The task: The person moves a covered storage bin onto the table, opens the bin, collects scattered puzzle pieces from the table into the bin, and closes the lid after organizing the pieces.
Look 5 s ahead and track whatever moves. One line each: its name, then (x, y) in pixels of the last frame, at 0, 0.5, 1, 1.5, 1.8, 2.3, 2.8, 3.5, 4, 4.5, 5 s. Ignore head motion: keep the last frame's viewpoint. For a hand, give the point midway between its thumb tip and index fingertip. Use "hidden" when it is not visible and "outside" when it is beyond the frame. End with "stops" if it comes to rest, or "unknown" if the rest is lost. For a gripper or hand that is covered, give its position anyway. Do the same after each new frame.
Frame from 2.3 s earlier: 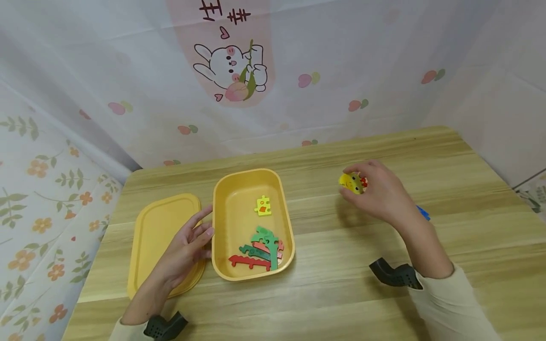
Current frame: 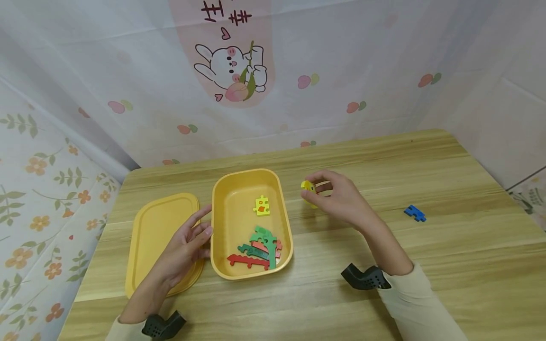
yellow animal-head puzzle piece: (308, 189) (300, 193) (291, 197) (279, 205) (276, 204) (272, 207) (271, 216) (265, 223) stops
right hand: (306, 189) (300, 188) (291, 189) (279, 196) (275, 198) (266, 209) (264, 219) (270, 213) (293, 203) (357, 183) (393, 192)

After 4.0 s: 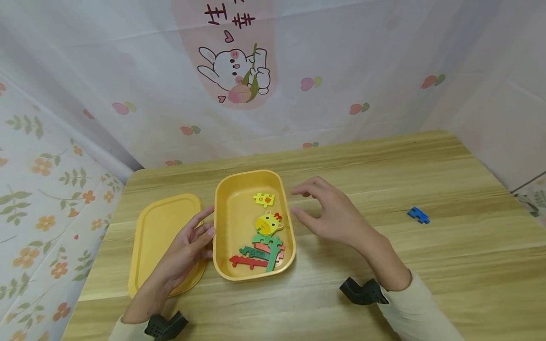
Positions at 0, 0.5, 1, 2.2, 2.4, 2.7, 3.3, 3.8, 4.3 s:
blue puzzle piece: (418, 215) hidden hidden (416, 213) (418, 212) (415, 210) (391, 200) (349, 196) (328, 196)
right hand: (295, 204) (360, 184) (396, 194) (412, 212) (415, 212) (412, 211) (386, 202) (350, 200) (330, 200)

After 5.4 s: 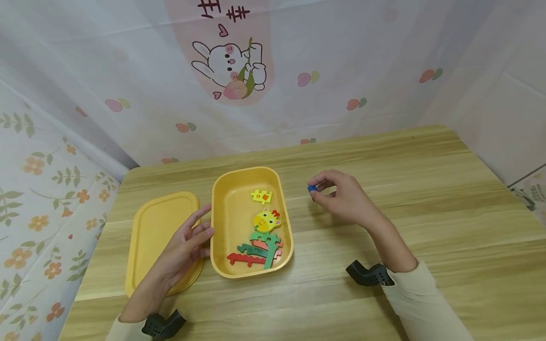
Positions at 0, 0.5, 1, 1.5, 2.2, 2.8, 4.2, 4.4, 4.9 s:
blue puzzle piece: (311, 190) (307, 191) (300, 196) (293, 200) (287, 201) (280, 205) (271, 228) stops
right hand: (313, 192) (308, 190) (300, 194) (294, 196) (287, 200) (281, 207) (271, 220) (272, 217) (275, 211)

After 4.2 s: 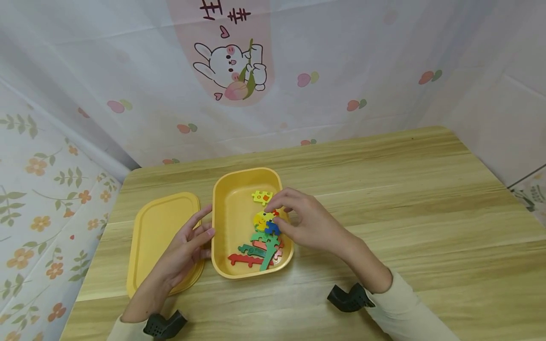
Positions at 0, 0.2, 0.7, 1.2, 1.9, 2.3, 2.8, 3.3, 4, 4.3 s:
left hand: (216, 219) (216, 219) (216, 221) (211, 219) (205, 216) (200, 218) (174, 224) (143, 227) (135, 236) (140, 237)
right hand: (272, 220) (272, 218) (276, 211) (281, 207) (284, 201) stops

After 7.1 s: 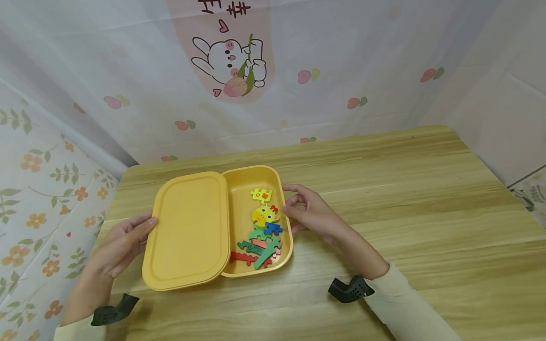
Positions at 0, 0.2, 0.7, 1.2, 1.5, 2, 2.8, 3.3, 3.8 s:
yellow bin lid: hidden hidden (211, 225) (224, 223) (231, 222) (244, 220) (249, 219) stops
right hand: (284, 198) (284, 198) (284, 198) (282, 197) (280, 197) (280, 201) (280, 203) (285, 187) (261, 185)

